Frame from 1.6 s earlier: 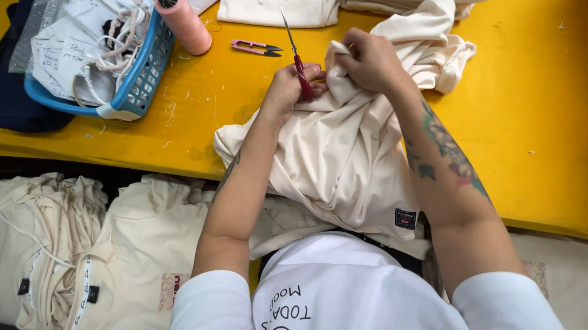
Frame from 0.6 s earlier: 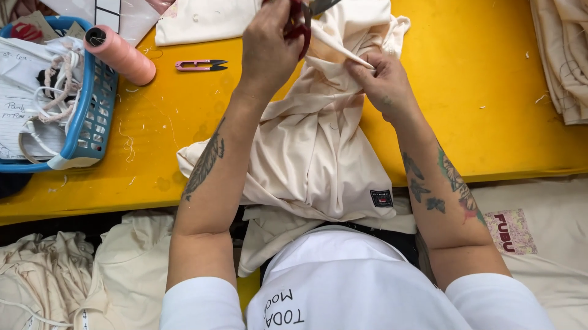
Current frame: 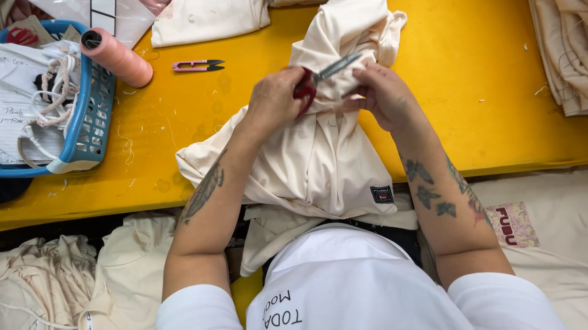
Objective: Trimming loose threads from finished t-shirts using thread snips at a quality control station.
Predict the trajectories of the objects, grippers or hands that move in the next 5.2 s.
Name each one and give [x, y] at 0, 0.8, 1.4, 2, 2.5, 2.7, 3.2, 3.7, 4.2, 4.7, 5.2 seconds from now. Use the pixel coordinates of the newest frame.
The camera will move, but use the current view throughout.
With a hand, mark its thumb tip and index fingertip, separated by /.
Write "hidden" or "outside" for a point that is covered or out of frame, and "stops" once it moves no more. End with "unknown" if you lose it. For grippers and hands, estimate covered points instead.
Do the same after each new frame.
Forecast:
red-handled scissors: [314, 80] [291, 63] [270, 65] [281, 60] [284, 61] [285, 63] [285, 61] [287, 62] [286, 60] [292, 55] [289, 54]
cream FUBU t-shirt: [317, 133] [311, 137] [312, 134] [309, 132] [308, 130] [305, 132] [303, 132] [305, 131] stops
left hand: [306, 96]/[301, 85] [300, 77]/[282, 71] [291, 74]/[288, 66] [265, 81]/[271, 60] [265, 82]/[273, 61] [266, 82]/[272, 65] [265, 82]/[270, 68] [262, 78]/[267, 68] [264, 78]/[269, 68] [269, 74]/[278, 58] [266, 71]/[272, 60]
right hand: [355, 69]/[348, 70] [334, 74]/[336, 67] [346, 43]/[346, 31] [332, 49]/[338, 36] [324, 54]/[326, 41] [323, 56]/[324, 43] [323, 58]/[325, 45] [324, 55]/[324, 43] [334, 48]/[337, 38] [325, 53]/[329, 41] [334, 46]/[334, 35]

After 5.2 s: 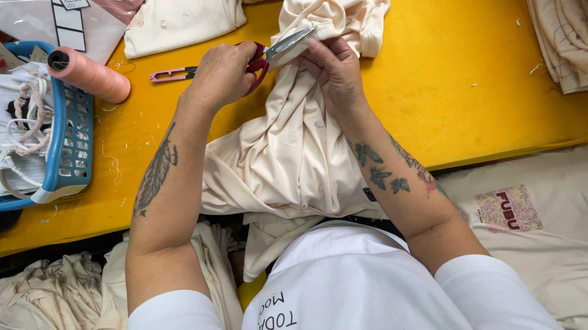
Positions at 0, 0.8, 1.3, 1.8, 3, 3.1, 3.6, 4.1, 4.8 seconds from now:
red-handled scissors: [267, 54] [277, 50] [277, 52] [285, 50] [237, 28] [228, 25] [210, 34] [243, 64] [211, 75]
left hand: [245, 74]/[250, 62] [251, 74]/[259, 59] [255, 73]/[257, 62] [263, 74]/[266, 57] [253, 38]/[251, 26] [243, 36]/[241, 25] [225, 43]/[220, 29] [266, 75]/[255, 71] [237, 82]/[232, 75]
right hand: [312, 43]/[312, 31] [328, 33]/[330, 27] [325, 37]/[332, 30] [320, 40]/[330, 28] [354, 17]/[323, 9] [345, 20]/[312, 17] [292, 69]/[285, 84] [280, 90]/[275, 104] [278, 86]/[267, 95]

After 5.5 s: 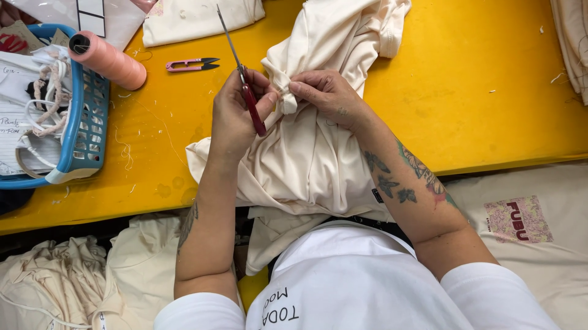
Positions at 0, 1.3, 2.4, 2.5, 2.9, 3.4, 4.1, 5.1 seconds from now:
red-handled scissors: [243, 81] [245, 116] [239, 108] [241, 106] [243, 104] [244, 108] [248, 104] [188, 111]
left hand: [276, 92]/[266, 82] [238, 136]/[233, 121] [231, 126]/[227, 105] [234, 125]/[230, 104] [238, 125]/[234, 107] [238, 129]/[233, 108] [242, 126]/[237, 107] [266, 67]/[248, 38]
right hand: [287, 85]/[278, 87] [295, 85]/[292, 85] [290, 90]/[283, 77] [290, 91]/[283, 77] [290, 92]/[282, 75] [296, 93]/[284, 72] [296, 92]/[283, 70] [336, 32]/[320, 33]

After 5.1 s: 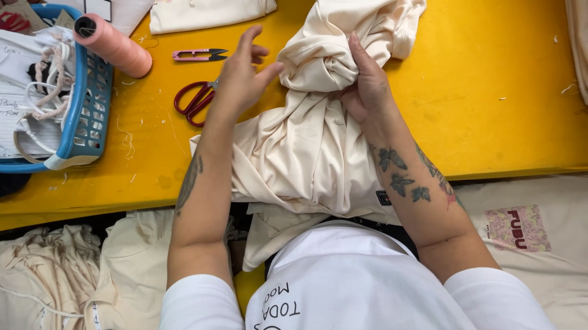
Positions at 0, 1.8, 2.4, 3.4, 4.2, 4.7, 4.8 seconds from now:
cream FUBU t-shirt: [312, 128] [328, 102] [362, 135] [357, 170] [364, 115] [354, 118] [348, 124]
left hand: [277, 64]/[261, 34] [55, 22]/[55, 21] [274, 54]/[285, 55] [305, 113]/[295, 115] [298, 12]/[293, 8] [299, 13]/outside [280, 13]/[284, 2]

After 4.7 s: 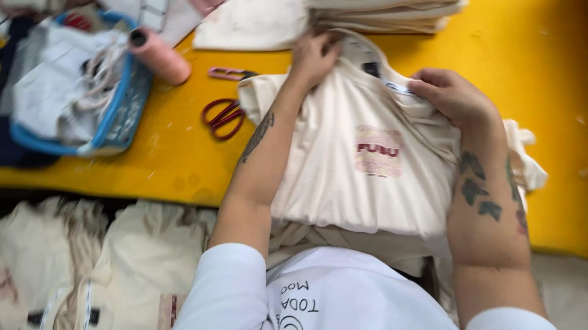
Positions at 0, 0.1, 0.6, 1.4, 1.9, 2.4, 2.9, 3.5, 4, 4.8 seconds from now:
cream FUBU t-shirt: [367, 151] [360, 156] [342, 158] [339, 157] [346, 163] [336, 160] [335, 160] [338, 158] stops
pink thread snips: [231, 73] [231, 73] [228, 54] [349, 79] [351, 82] [332, 62] [329, 60] [312, 54] [346, 66] [349, 66]
left hand: [333, 45]/[337, 32] [315, 44]/[321, 34] [228, 64]/[230, 60] [345, 92]/[346, 72] [347, 94]/[350, 73] [350, 65]/[347, 59] [343, 64]/[344, 63] [333, 60]/[332, 58] [349, 75]/[347, 60] [347, 73]/[347, 60]
right hand: [411, 85]/[410, 91] [403, 91]/[401, 95] [389, 78]/[388, 76] [358, 87]/[356, 79] [358, 83]/[353, 81] [359, 52]/[355, 56] [348, 56]/[345, 64] [353, 56]/[351, 60] [361, 57]/[357, 58] [359, 59]/[355, 59]

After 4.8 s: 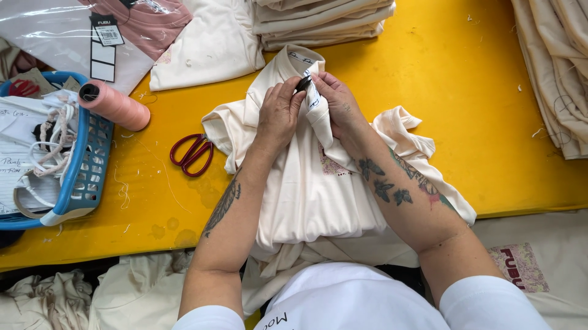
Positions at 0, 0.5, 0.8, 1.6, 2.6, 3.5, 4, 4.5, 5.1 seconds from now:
pink thread snips: [302, 84] [295, 79] [281, 88] [292, 92] [303, 85] stops
left hand: [303, 91]/[301, 79] [294, 82]/[298, 75] [299, 87]/[298, 84] [296, 95]/[294, 90] [304, 93]/[301, 81] stops

